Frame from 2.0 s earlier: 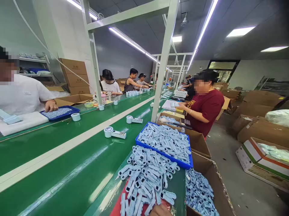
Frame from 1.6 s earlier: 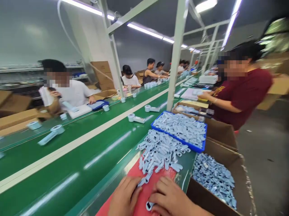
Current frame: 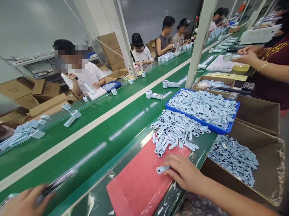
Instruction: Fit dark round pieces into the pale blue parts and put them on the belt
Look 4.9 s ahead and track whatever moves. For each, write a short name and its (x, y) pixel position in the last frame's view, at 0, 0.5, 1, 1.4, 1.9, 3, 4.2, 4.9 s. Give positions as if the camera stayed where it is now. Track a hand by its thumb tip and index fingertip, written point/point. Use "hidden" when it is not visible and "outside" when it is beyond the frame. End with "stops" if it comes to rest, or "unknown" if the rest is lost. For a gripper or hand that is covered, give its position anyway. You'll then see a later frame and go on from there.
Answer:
pale blue handheld fan body: hidden (139, 182) (138, 182) (146, 191) (149, 190) (133, 113) stops
pale blue cover plate with dark oval: (163, 170) (148, 177) (147, 178) (151, 187) (152, 187) hidden hidden hidden
right hand: (165, 169)/(162, 169) (153, 171)/(154, 175) (150, 174)/(150, 180) (154, 188)/(144, 182) (156, 189)/(145, 181) (165, 126)/(163, 126) (174, 168)/(167, 170) (177, 169)/(174, 174)

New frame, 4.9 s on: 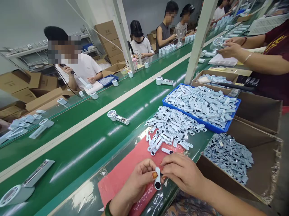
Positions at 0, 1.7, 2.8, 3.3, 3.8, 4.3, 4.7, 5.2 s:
pale blue handheld fan body: (27, 184) (27, 184) (27, 184) (27, 184) (53, 162) (106, 169) (127, 179) (123, 180)
pale blue cover plate with dark oval: (158, 178) hidden hidden hidden hidden (144, 173) (142, 173) (135, 175)
right hand: (166, 170)/(163, 175) (190, 71)/(192, 73) (179, 85)/(177, 81) unknown

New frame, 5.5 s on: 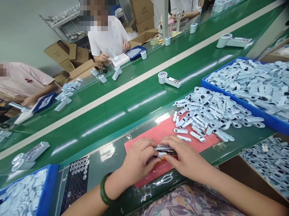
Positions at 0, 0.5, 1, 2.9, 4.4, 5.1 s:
pale blue handheld fan body: (160, 151) (162, 157) (161, 156) (136, 97) stops
pale blue handheld fan body: (33, 154) (33, 154) (33, 154) (62, 139) (147, 146) (156, 153)
pale blue cover plate with dark oval: (181, 131) (181, 131) (181, 131) (161, 147) (155, 146) (159, 151)
left hand: (160, 157)/(158, 155) (159, 160)/(162, 154) (160, 162)/(162, 152) (64, 135)/(66, 135) (155, 150)/(155, 142) (153, 157)/(155, 154)
right hand: (166, 153)/(160, 147) (166, 157)/(158, 149) (166, 156)/(157, 148) (166, 150)/(163, 145) (159, 144)/(158, 147) (161, 152)/(154, 147)

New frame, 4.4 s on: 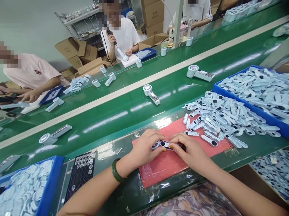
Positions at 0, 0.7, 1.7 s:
pale blue handheld fan body: (158, 145) (168, 152) (159, 146)
pale blue cover plate with dark oval: (166, 145) (171, 150) (165, 145)
left hand: (167, 148)/(168, 140) (165, 156)/(168, 152) (161, 147)/(163, 134)
right hand: (172, 143)/(169, 146) (172, 151)/(165, 146) (171, 148)/(161, 142)

